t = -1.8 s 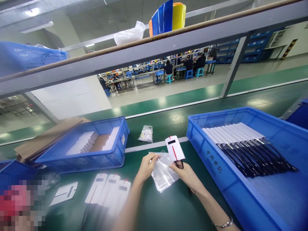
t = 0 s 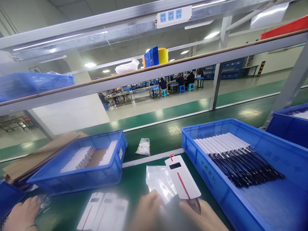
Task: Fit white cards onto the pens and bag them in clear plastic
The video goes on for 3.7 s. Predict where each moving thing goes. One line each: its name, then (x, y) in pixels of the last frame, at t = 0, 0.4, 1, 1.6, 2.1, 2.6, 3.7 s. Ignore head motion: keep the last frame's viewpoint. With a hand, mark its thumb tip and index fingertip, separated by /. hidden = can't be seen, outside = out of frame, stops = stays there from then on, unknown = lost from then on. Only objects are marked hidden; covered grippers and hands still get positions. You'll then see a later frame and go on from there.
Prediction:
white card holder with red stripe and black lanyard: (182, 178) (182, 177) (182, 178) (181, 186) (187, 180) (184, 180) hidden
clear plastic bag: (168, 210) (169, 215) (170, 221) (177, 218) (182, 215) hidden outside
left hand: (163, 195)/(167, 210) (164, 197)/(167, 210) (164, 198)/(166, 211) (180, 204)/(182, 214) (181, 204)/(180, 213) (193, 225)/(195, 229) (192, 222)/outside
right hand: (178, 204)/(182, 216) (179, 201)/(182, 214) (179, 204)/(183, 215) (174, 214)/(180, 225) (181, 206)/(184, 213) (182, 209)/(185, 208) unknown

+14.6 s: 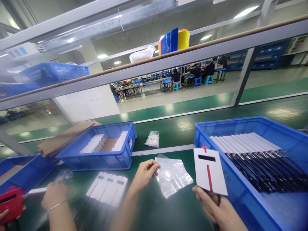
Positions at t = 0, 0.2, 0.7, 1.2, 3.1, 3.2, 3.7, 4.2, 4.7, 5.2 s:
white card holder with red stripe and black lanyard: (210, 171) (197, 156) (187, 159) (181, 157) (175, 186) (175, 193) (171, 203) (182, 186) (179, 183) (178, 216)
clear plastic bag: (169, 173) (168, 174) (144, 162) (146, 185) (168, 225) (168, 224) (170, 223) (172, 222) (174, 224) outside
left hand: (158, 164)/(160, 169) (161, 166)/(162, 172) (137, 156)/(143, 160) (141, 181)/(141, 193) (167, 223)/(167, 221) (166, 228)/(168, 229) (168, 229)/outside (162, 220)/(163, 230) (159, 224)/(161, 224) outside
right hand: (196, 186)/(198, 196) (185, 168)/(185, 167) (181, 174)/(185, 177) (173, 174)/(176, 183) (167, 217)/(172, 223) (166, 227)/outside outside (174, 215)/(176, 222) (174, 213)/(179, 220) outside

